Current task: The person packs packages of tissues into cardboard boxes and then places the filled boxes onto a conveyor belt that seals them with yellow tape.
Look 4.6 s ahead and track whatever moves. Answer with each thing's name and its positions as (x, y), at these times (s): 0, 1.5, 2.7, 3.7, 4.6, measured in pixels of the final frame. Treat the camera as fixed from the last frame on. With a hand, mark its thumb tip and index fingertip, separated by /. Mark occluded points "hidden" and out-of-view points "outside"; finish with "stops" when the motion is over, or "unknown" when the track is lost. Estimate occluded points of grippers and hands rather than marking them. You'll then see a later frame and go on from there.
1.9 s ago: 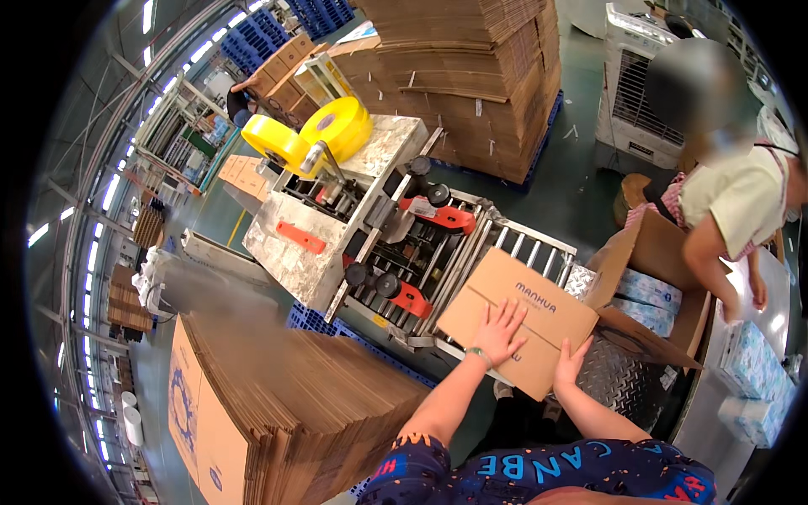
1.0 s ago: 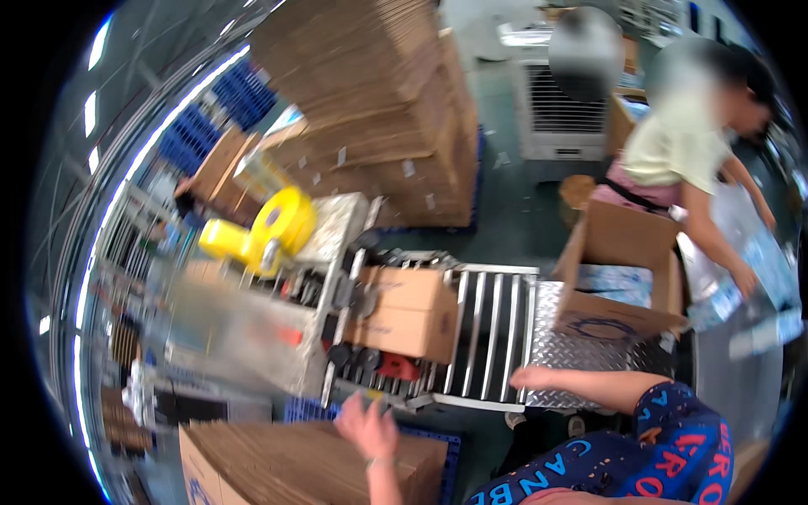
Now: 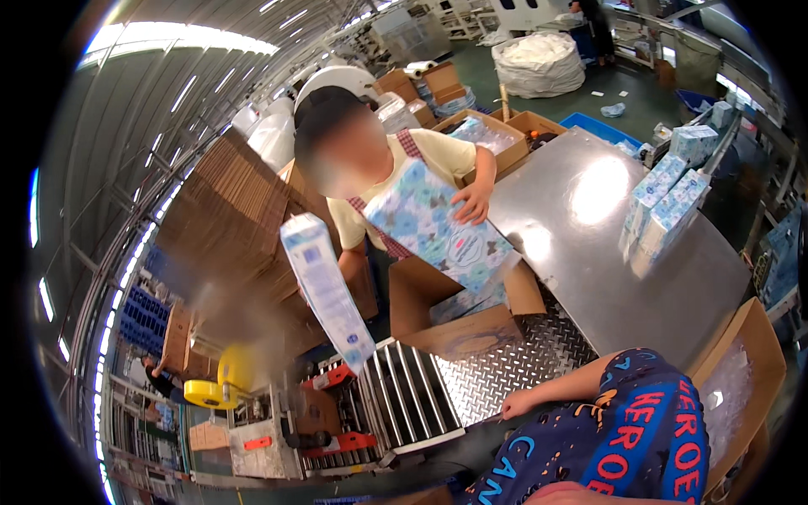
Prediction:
brown MANHUA cardboard box: hidden (456, 369) (514, 354) (443, 403) (504, 361)
left hand: outside (414, 362)/(394, 352) (508, 426)/(504, 400) (386, 423)/(382, 426) (439, 408)/(439, 408)
right hand: (503, 421)/(504, 418) (523, 361)/(495, 353) (481, 362)/(476, 354) (487, 385)/(479, 376) (574, 327)/(570, 307)

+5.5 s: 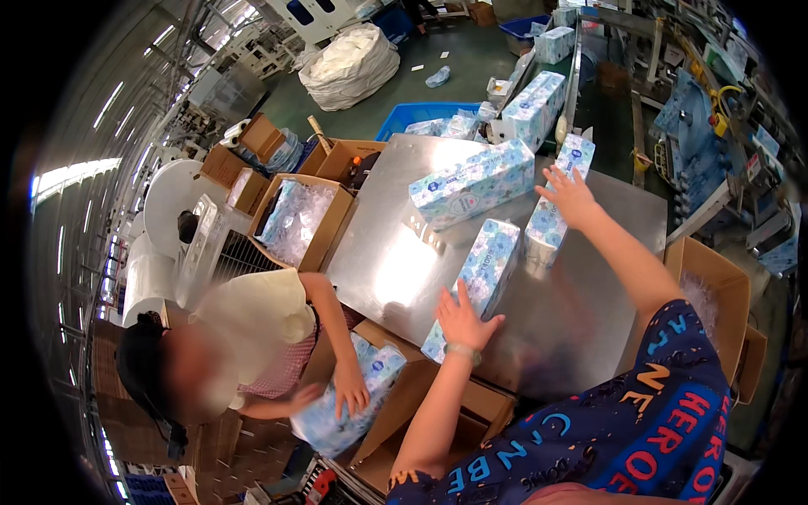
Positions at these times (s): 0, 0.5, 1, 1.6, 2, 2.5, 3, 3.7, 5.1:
blue floral tissue pack: (473, 285) (396, 362) (461, 411) (484, 427) (482, 428) (482, 428) (482, 428) (482, 428) hidden
blue floral tissue pack: (559, 199) (558, 279) (352, 471) (456, 422) (458, 409) (458, 409) (458, 409) hidden hidden
blue floral tissue pack: (473, 183) (473, 183) (473, 183) (473, 183) (447, 224) (471, 339) (355, 434) (462, 455) (480, 439)
blue floral tissue pack: (535, 109) (535, 109) (535, 109) (535, 109) (535, 109) (540, 204) (554, 318) (405, 457) (431, 423)
left hand: (491, 314)/(460, 285) (403, 378)/(359, 362) (471, 449)/(455, 428) (467, 452)/(458, 441) (461, 386)/(456, 372) (480, 347)/(485, 312) (403, 451)/(355, 432) (498, 437)/(478, 415) (469, 415)/(466, 408)
right hand: (566, 213)/(542, 186) (556, 294)/(531, 250) (435, 440)/(389, 409) (460, 422)/(468, 412) (479, 253)/(489, 203) (513, 211)/(526, 198) (537, 315)/(517, 274) (441, 442)/(412, 464) (660, 359)/(661, 361)

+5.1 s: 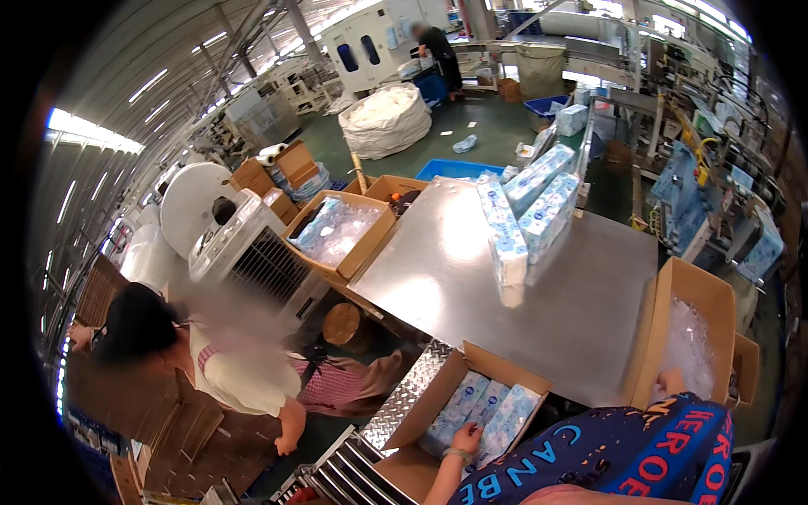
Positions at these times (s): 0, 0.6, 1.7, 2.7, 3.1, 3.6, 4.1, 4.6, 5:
blue floral tissue pack: (501, 230) (501, 230) (501, 230) (534, 255) (536, 289) (497, 312) (467, 429) (464, 437) (455, 434)
blue floral tissue pack: (549, 215) (549, 215) (549, 215) (549, 215) (541, 222) (543, 262) (530, 300) (431, 419) (429, 422)
small clear plastic packet: hidden (646, 399) (464, 412) hidden hidden hidden hidden hidden hidden
left hand: (477, 431)/(471, 427) (466, 438)/(463, 435) (458, 424)/(454, 418) (514, 329)/(504, 301) (517, 335)/(517, 306) (477, 388)/(437, 376) (470, 452)/(444, 433) (472, 459)/(445, 448) (444, 455)/(416, 446)
right hand: (653, 376)/(654, 379) (640, 395)/(645, 391) (468, 416)/(468, 405) (562, 279)/(550, 255) (545, 238)/(542, 208) (544, 270)/(537, 235) (553, 276)/(538, 282) (451, 425)/(425, 422) (457, 419)/(442, 407)

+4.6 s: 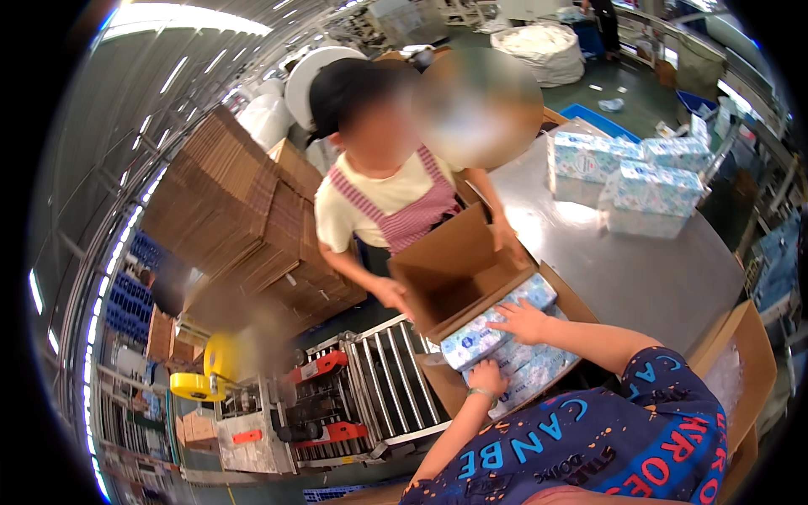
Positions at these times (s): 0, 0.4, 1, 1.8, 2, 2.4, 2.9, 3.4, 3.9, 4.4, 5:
brown MANHUA cardboard box: (508, 351) (508, 351) (506, 356) (393, 403) (390, 405) (401, 402) (363, 391) (304, 394) (286, 422) stops
left hand: (509, 382)/(493, 360) (489, 366)/(470, 347) (454, 400)/(445, 397) (401, 433)/(403, 421) (400, 426)/(372, 404) (387, 389)/(370, 384) (400, 400)/(378, 386) (340, 391)/(330, 382) (312, 487)/(299, 481) outside outside
right hand: (512, 338)/(492, 323) (518, 337)/(512, 320) (562, 335)/(566, 330) (432, 413)/(425, 391) (426, 412)/(421, 386) (442, 409)/(449, 368) (430, 379)/(440, 360) (369, 370)/(380, 353) (447, 388)/(453, 390) (452, 385)/(455, 385) (524, 356)/(527, 356)

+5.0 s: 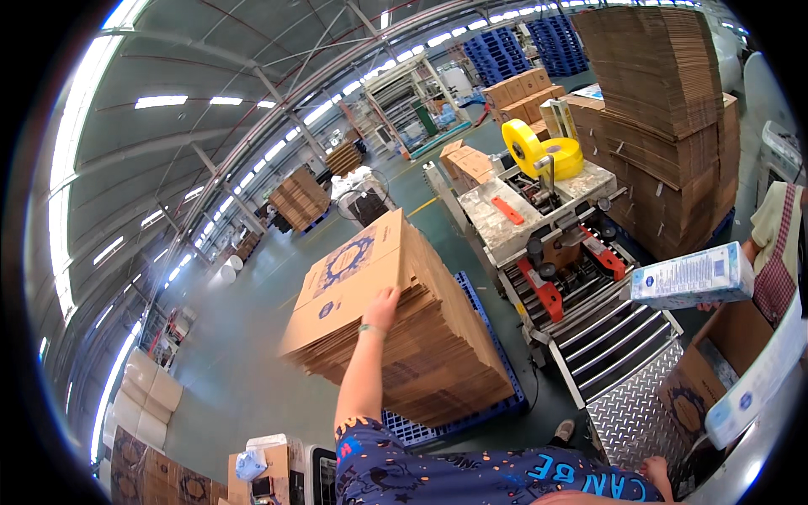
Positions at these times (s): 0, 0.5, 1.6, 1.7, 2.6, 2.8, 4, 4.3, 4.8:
brown MANHUA cardboard box: (346, 280) (360, 291) (651, 381) (656, 393) (674, 438) (678, 460) (604, 399) (605, 394) (596, 402)
left hand: (396, 301)/(403, 286) (392, 317)/(391, 309) (609, 259)/(598, 249) (629, 297)/(619, 280) (672, 360)/(666, 348) (621, 473)/(657, 461) (574, 347)/(585, 349) (562, 361)/(576, 373) (547, 384)/(546, 393)
right hand: (645, 457)/(644, 459) (650, 446)/(648, 447) (671, 452)/(681, 457) (667, 453)/(676, 456) outside outside/(644, 496) (669, 442)/(668, 441) (684, 393)/(687, 382) (655, 404)/(652, 393)

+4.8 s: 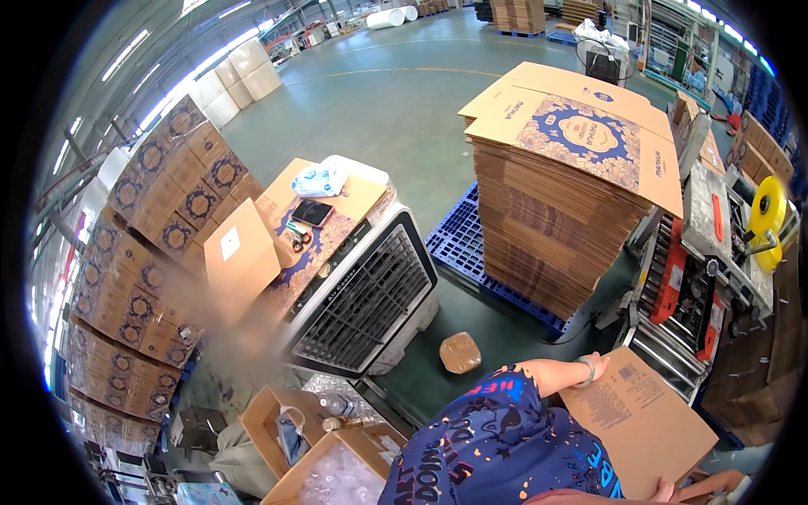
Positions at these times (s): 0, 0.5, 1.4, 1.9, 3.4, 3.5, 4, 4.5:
brown MANHUA cardboard box: (638, 423) (635, 433) (586, 313) (575, 306) (585, 325) (592, 338) (622, 430) outside
left hand: (609, 358)/(596, 360) (602, 368)/(589, 371) (536, 301)/(533, 313) (522, 298)/(520, 312) (536, 304)/(532, 318) (544, 312)/(537, 324) (604, 366)/(589, 366) (650, 463)/(634, 467)
right hand: (665, 477)/(665, 466) (654, 483)/(656, 475) (639, 328)/(637, 326) (630, 318)/(628, 317) (636, 357)/(634, 355) (640, 376)/(637, 373) (637, 475)/(643, 464) (630, 474)/(631, 473)

